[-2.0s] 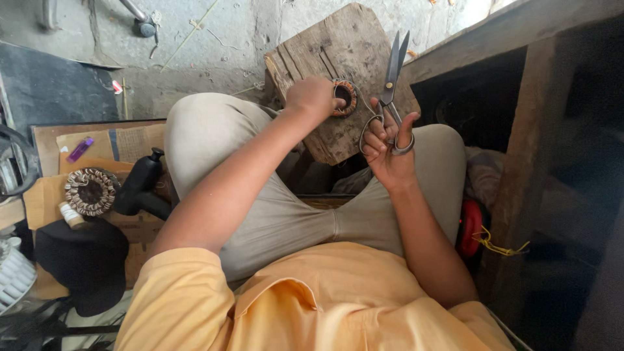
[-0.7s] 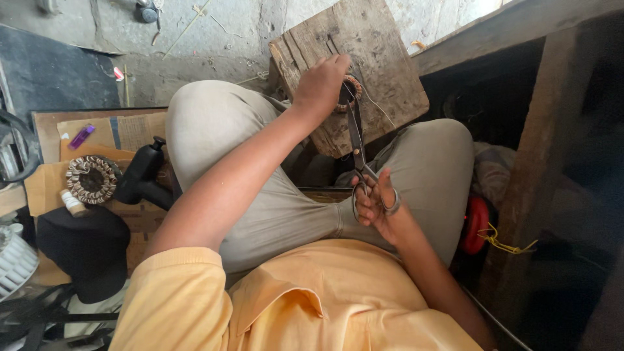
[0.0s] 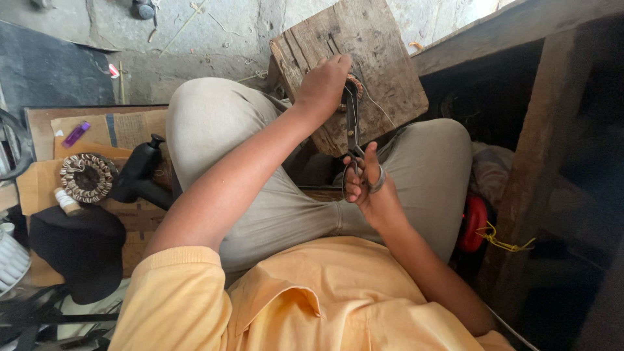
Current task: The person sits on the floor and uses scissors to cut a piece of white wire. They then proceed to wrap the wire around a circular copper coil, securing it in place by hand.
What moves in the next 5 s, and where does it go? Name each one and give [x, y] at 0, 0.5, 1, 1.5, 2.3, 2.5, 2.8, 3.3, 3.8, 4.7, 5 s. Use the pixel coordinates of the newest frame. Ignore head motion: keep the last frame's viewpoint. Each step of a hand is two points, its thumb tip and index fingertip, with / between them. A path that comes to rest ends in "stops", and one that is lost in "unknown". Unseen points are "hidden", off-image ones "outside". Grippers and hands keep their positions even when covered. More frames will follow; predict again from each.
large metal scissors: [353, 144] [351, 138] [350, 135] [356, 128] [359, 124] [358, 122] [358, 122] [356, 122] [357, 125] [370, 145] [379, 131]
circular copper coil (motor stator): [348, 93] [347, 91] [348, 92] [350, 91] [352, 90] [352, 92] [351, 92] [351, 92] [351, 93] [339, 105] [339, 105]
length of white wire: [376, 104] [375, 103] [373, 105] [371, 102] [369, 99] [367, 100] [366, 100] [366, 101] [365, 102] [343, 79] [300, 80]
left hand: [338, 75]/[343, 66] [338, 75]/[344, 66] [336, 77]/[343, 66] [339, 74]/[343, 67] [343, 73]/[346, 67] [342, 75]/[345, 69] [344, 76]/[345, 71] [345, 78]/[345, 72] [344, 77]/[346, 68] [343, 35]/[338, 39] outside
right hand: [377, 146]/[347, 165] [374, 136]/[346, 158] [372, 129]/[346, 153] [385, 124]/[356, 150] [389, 116]/[363, 145] [390, 116]/[363, 145] [389, 116]/[364, 145] [384, 119]/[364, 147] [383, 123]/[365, 149] [368, 174]/[367, 183] [375, 162]/[377, 175]

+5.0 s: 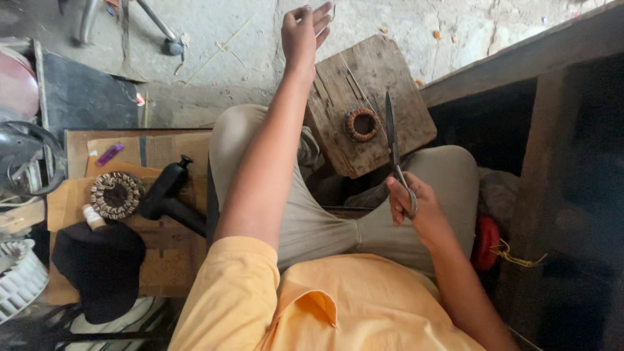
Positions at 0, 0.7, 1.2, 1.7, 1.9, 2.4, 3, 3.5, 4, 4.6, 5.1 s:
large metal scissors: [394, 151] [370, 110] [161, 86] [165, 228] [173, 253] [164, 277] [148, 251] stops
circular copper coil (motor stator): [363, 125] [363, 125] [363, 125] [363, 125] [363, 125] [363, 125] [363, 125] [363, 125] [349, 132] stops
length of white wire: [363, 95] [363, 95] [363, 95] [363, 95] [363, 95] [363, 95] [363, 95] [363, 95] [375, 125] [369, 99] [399, 93]
left hand: [311, 10]/[316, 12] [372, 70]/[358, 87] [199, 71]/[204, 70] [178, 230]/[169, 232] [180, 268]/[177, 268] [172, 276]/[164, 279] [168, 160]/[145, 158] [348, 95]/[365, 89] [360, 120]/[364, 117] [312, 31]/[303, 36] outside
right hand: [391, 179]/[392, 191] [360, 146]/[360, 132] [378, 149]/[373, 143] [385, 146]/[381, 142] [381, 148]/[378, 144] [384, 149]/[379, 145] [391, 139]/[393, 134] [373, 140]/[377, 134] [377, 130]/[373, 139] [400, 131]/[385, 138] [450, 124]/[436, 132]

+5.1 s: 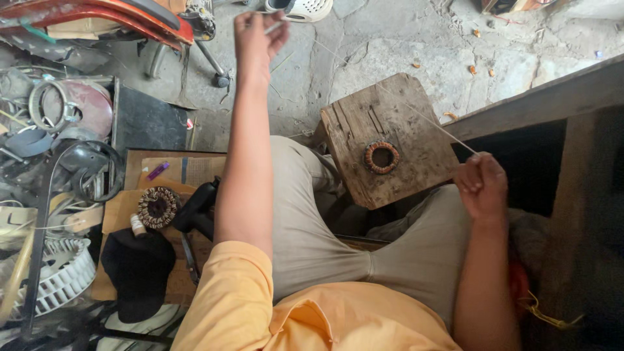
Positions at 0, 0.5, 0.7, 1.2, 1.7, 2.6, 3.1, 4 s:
circular copper coil (motor stator): [381, 157] [381, 157] [381, 157] [384, 159] [386, 89] [367, 47] [361, 55] [408, 76]
length of white wire: [434, 124] [469, 121] [397, 125] [399, 123] [409, 131] stops
right hand: [490, 158]/[473, 165] [479, 149]/[470, 142] [456, 152]/[445, 149] [429, 159]/[450, 144] [406, 171]/[406, 161] [403, 162]/[399, 157] [405, 161]/[402, 156] [414, 152]/[416, 142]

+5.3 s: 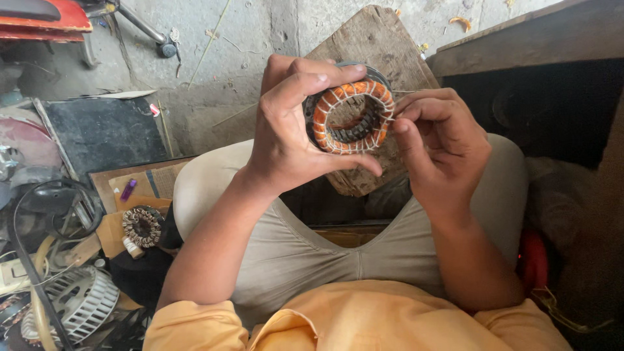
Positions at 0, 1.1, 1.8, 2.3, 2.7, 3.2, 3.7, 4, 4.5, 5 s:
circular copper coil (motor stator): [351, 112] [358, 112] [378, 132] [393, 124] [401, 115] [396, 112] [393, 106] stops
left hand: [381, 168]/[333, 76] [376, 182]/[328, 57] [367, 197]/[340, 83] [378, 171]/[352, 113] [383, 153]/[376, 145] [385, 150]/[384, 129] [381, 154]/[352, 71] [377, 147]/[355, 82] [373, 127]/[364, 100] [369, 122]/[369, 114]
right hand: [400, 120]/[406, 122] [352, 171]/[396, 83] [340, 176]/[431, 95] [347, 157]/[457, 112] [369, 125]/[474, 113] [351, 149]/[452, 78] [351, 152]/[452, 77] [351, 148]/[449, 70] [356, 140]/[453, 67] [358, 134]/[439, 64]

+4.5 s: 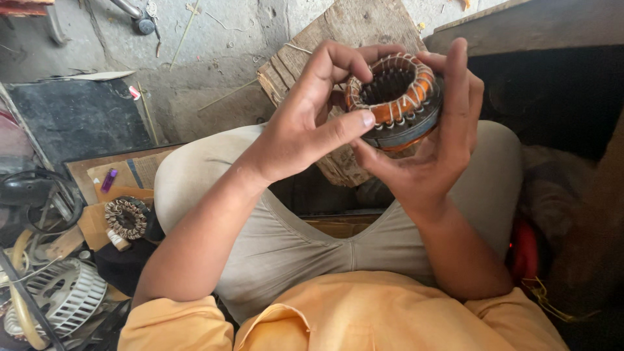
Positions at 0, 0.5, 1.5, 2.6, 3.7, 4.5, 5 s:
circular copper coil (motor stator): [393, 100] [389, 99] [396, 95] [405, 97] [401, 109] [416, 122] [412, 92]
left hand: [368, 121]/[359, 91] [365, 115]/[365, 105] [395, 145]/[381, 127] [400, 156]/[353, 76] [353, 95]/[362, 68] [372, 167]/[355, 101] [369, 113]/[349, 95]
right hand: [350, 133]/[458, 55] [352, 126]/[443, 51] [350, 138]/[441, 72] [367, 152]/[492, 77] [352, 130]/[481, 111] [433, 180]/[452, 26] [475, 116]/[408, 46]

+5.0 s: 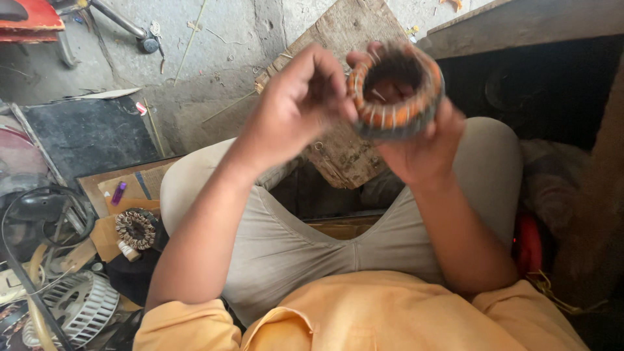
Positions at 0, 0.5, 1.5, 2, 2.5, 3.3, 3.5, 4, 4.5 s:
circular copper coil (motor stator): [395, 92] [357, 108] [347, 113] stops
length of white wire: hidden [349, 75] [372, 66] [385, 64] [363, 58] [351, 74] [354, 78] [407, 135] [393, 99]
left hand: [351, 111]/[332, 96] [340, 23]/[342, 20] [320, 41]/[325, 41] [343, 82]/[343, 76] [329, 124]/[338, 98] [279, 45]/[279, 41] [290, 52]/[291, 48] [379, 116]/[384, 105] [254, 60]/[246, 66]
right hand: [452, 109]/[389, 48] [345, 132]/[379, 55] [420, 100]/[411, 90] [408, 95]/[413, 85] [408, 94]/[412, 88] [404, 101]/[401, 92] [402, 94]/[401, 91] [517, 147]/[512, 138] [619, 101]/[616, 93]

